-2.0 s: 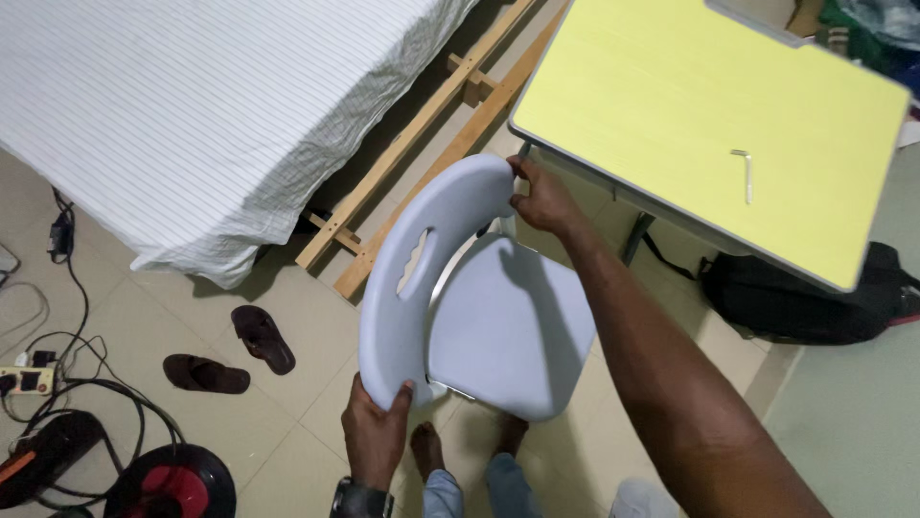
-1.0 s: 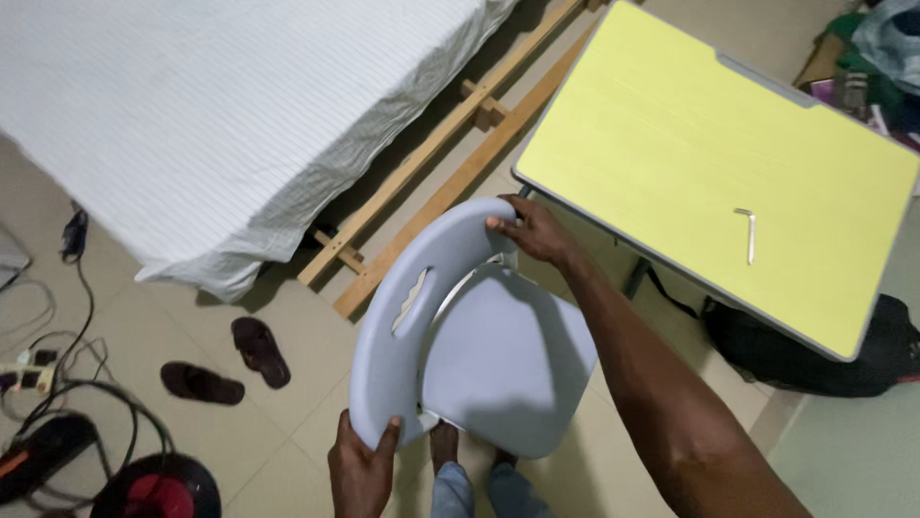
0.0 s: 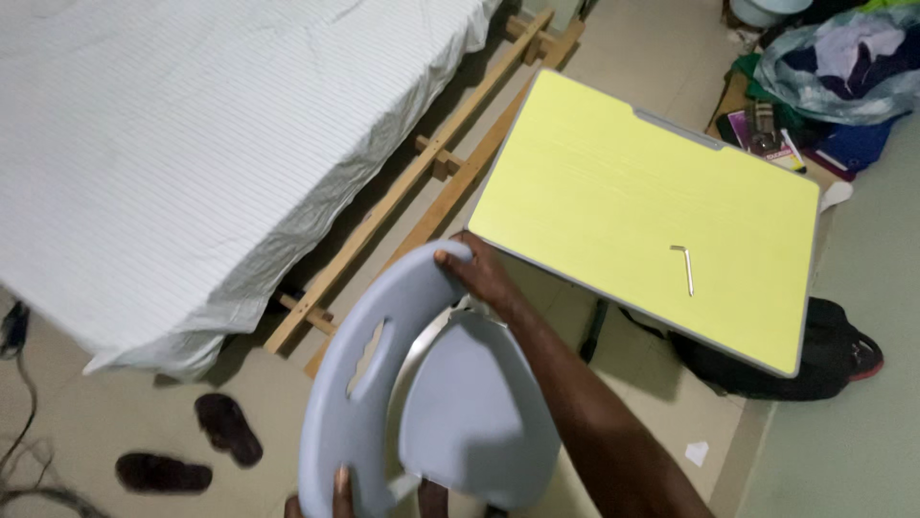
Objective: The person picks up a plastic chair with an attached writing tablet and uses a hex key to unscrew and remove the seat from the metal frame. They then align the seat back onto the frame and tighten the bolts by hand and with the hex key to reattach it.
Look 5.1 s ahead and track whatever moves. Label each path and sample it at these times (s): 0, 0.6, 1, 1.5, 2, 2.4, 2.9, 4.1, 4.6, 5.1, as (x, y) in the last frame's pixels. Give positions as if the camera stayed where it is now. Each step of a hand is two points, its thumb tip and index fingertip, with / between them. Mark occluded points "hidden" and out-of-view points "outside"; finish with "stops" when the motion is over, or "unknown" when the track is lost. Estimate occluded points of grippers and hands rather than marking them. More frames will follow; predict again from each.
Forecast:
grey plastic chair backrest: (367, 367) (248, 299) (529, 125) (772, 212) (674, 200) (636, 175) (637, 183) (681, 170) stops
silver hex key: (687, 268) (687, 268) (687, 268) (687, 268) (687, 268) (687, 268) (687, 268) (677, 257) (549, 296) (618, 273)
left hand: (350, 450)/(326, 463) (55, 433)/(43, 463) (205, 193)/(199, 143) (557, 105)/(517, 104) (547, 136)/(528, 114) (526, 132)/(513, 110) (535, 142)/(521, 115) (451, 358)/(436, 341) (516, 309)/(506, 291) (520, 302)/(521, 258)
right hand: (440, 258)/(447, 251) (394, 59)/(429, 82) outside outside (826, 233)/(823, 233) (751, 202)/(752, 191) (742, 215)/(747, 202) (673, 272)/(686, 277) (578, 310)/(577, 310) (619, 291)/(595, 251)

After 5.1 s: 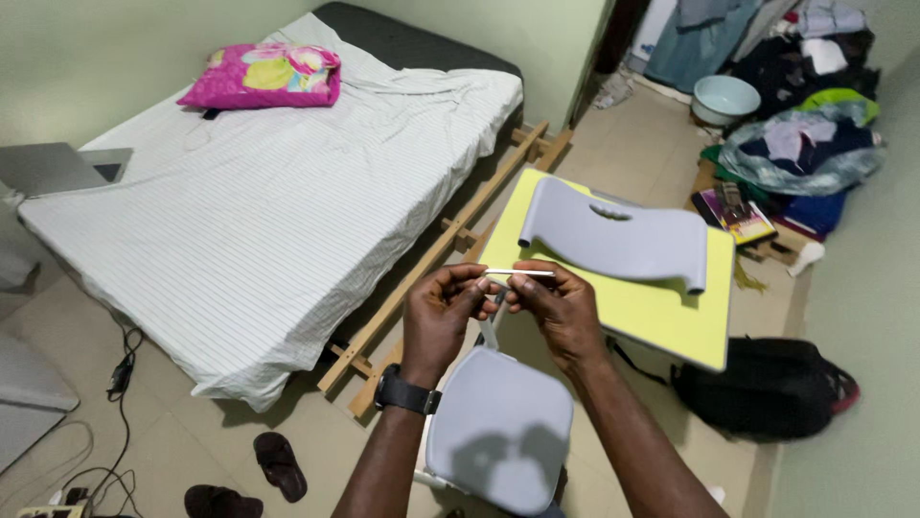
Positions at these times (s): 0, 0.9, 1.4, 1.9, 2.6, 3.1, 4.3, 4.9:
grey plastic chair backrest: (612, 240) (612, 240) (612, 240) (596, 244) (302, 242) (286, 285) (320, 291) (320, 291)
silver hex key: (517, 272) (629, 351) (726, 271) (697, 276) (398, 222) (359, 258) (601, 457) (583, 466)
left hand: (481, 282)/(483, 269) (503, 349)/(500, 346) (526, 230)/(504, 221) (520, 241)/(512, 244) (240, 296)/(240, 294) (231, 330)/(229, 328) (453, 391)/(439, 390) (462, 381)/(458, 392)
right hand: (520, 280)/(515, 268) (625, 352)/(625, 356) (721, 268)/(722, 277) (690, 267)/(691, 275) (392, 219)/(395, 225) (355, 256)/(360, 260) (597, 446)/(592, 451) (578, 455)/(572, 460)

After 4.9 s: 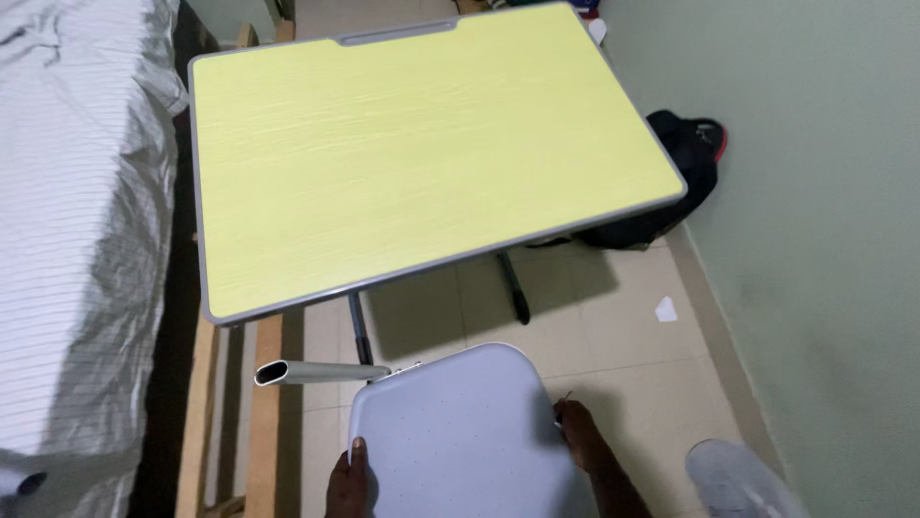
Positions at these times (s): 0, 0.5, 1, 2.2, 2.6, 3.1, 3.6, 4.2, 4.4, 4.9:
grey chair seat with metal frame: (457, 443) (512, 489) outside (769, 178) (624, 121) (471, 204) (427, 218) (418, 237) (412, 250) (384, 168)
silver hex key: (563, 403) hidden hidden hidden hidden hidden (591, 233) (602, 128) (606, 33) outside
left hand: (359, 434)/(366, 444) (418, 441)/(416, 443) (626, 411)/(590, 400) outside/(366, 43) outside (263, 50)/(268, 84) (250, 42)/(253, 72) (203, 21)/(208, 34) (213, 70)/(224, 78) outside
right hand: (551, 396)/(548, 407) (672, 472)/(663, 476) outside outside outside (668, 196)/(643, 218) (587, 214)/(564, 238) (605, 141)/(560, 171) (618, 34)/(563, 70) outside

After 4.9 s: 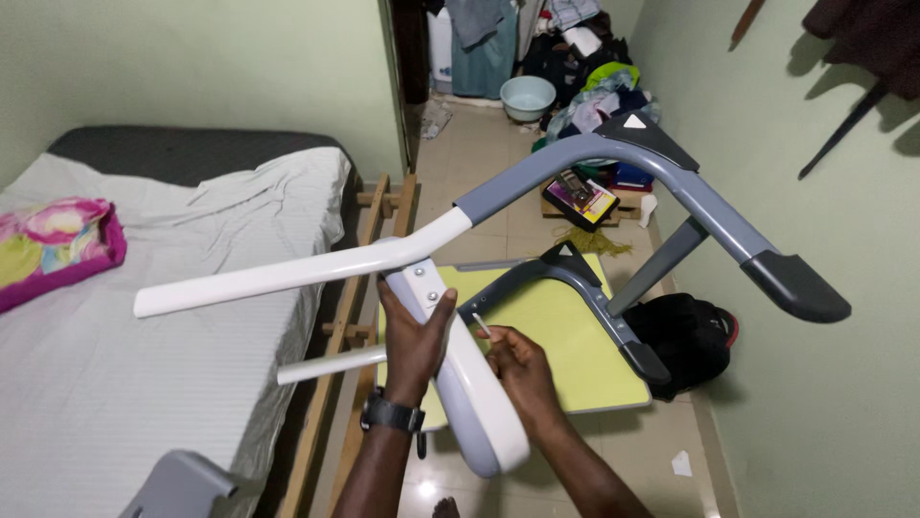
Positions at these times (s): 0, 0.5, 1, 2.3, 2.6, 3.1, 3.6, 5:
grey chair seat with metal frame: (463, 367) (451, 343) (446, 340) (443, 340) (449, 344) stops
silver hex key: (483, 325) (467, 297) (495, 296) (451, 248) (445, 249) (444, 244) hidden (435, 226)
left hand: (453, 293)/(382, 271) (448, 259)/(402, 228) (451, 277)/(385, 232) (402, 238)/(404, 216) (430, 264)/(434, 253) (434, 270)/(439, 259) (437, 261)/(445, 256) (438, 251)/(442, 248)
right hand: (491, 333)/(473, 335) (475, 307)/(459, 308) (496, 314)/(490, 298) (472, 242)/(473, 253) (455, 234)/(476, 251) (446, 227)/(464, 237) (440, 250)/(443, 250) (425, 210)/(468, 219)

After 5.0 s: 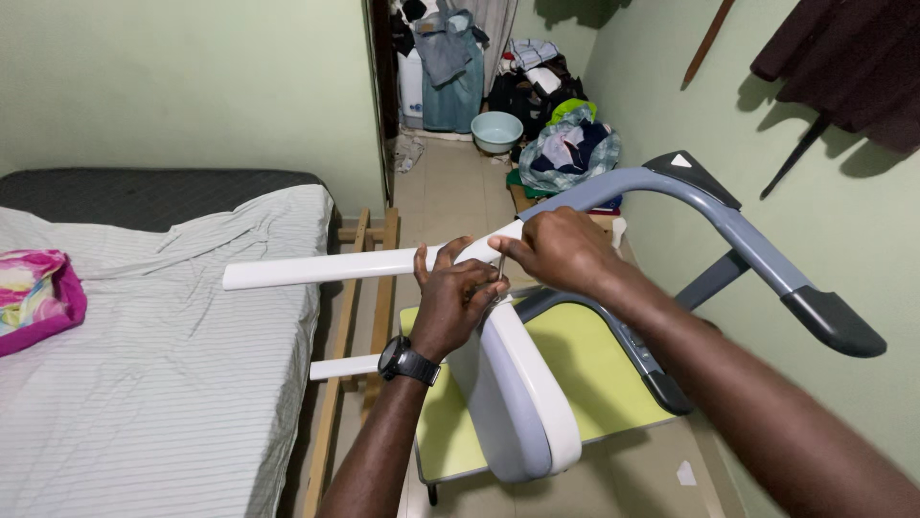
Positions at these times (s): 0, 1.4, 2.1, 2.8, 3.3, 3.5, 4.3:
silver hex key: (500, 265) (508, 289) (497, 288) (504, 295) (508, 300) (506, 301) (521, 287)
left hand: (500, 289)/(501, 286) (488, 309)/(495, 286) (490, 308)/(496, 290) (499, 296)/(501, 284) (498, 299)/(503, 290) (495, 304)/(498, 299) (478, 298)/(491, 287)
right hand: (494, 250)/(529, 257) (510, 277)/(520, 290) (495, 278)/(515, 290) (490, 269)/(509, 300) (518, 303)/(519, 307) (513, 311)/(508, 301) (534, 294)/(530, 293)

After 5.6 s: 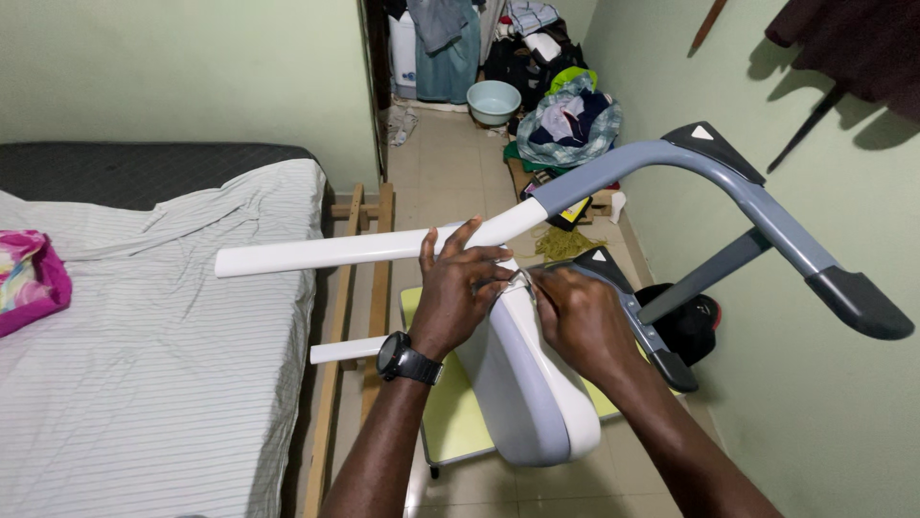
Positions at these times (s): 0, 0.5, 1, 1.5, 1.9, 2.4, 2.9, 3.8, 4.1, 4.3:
grey chair seat with metal frame: (529, 371) (524, 373) (527, 378) (525, 373) (528, 380) (527, 363) (529, 361) (503, 372) stops
silver hex key: (528, 282) (517, 284) (520, 295) (510, 291) (508, 288) (512, 299) (514, 299) (511, 306) (514, 303) (516, 300)
left hand: (503, 290)/(514, 282) (513, 289)/(520, 275) (509, 282)/(518, 274) (503, 282)/(511, 276) (500, 281)/(510, 269) (513, 298)/(477, 216) (504, 227)/(475, 226) (499, 251)/(465, 241) stops
right hand: (538, 294)/(534, 278) (516, 295)/(520, 290) (514, 321)/(536, 315) (511, 319)/(525, 314) (512, 325)/(523, 298) (519, 339)/(516, 316) (522, 341)/(519, 318) (525, 334)/(517, 318) (527, 339)/(509, 311) (529, 332)/(513, 323)

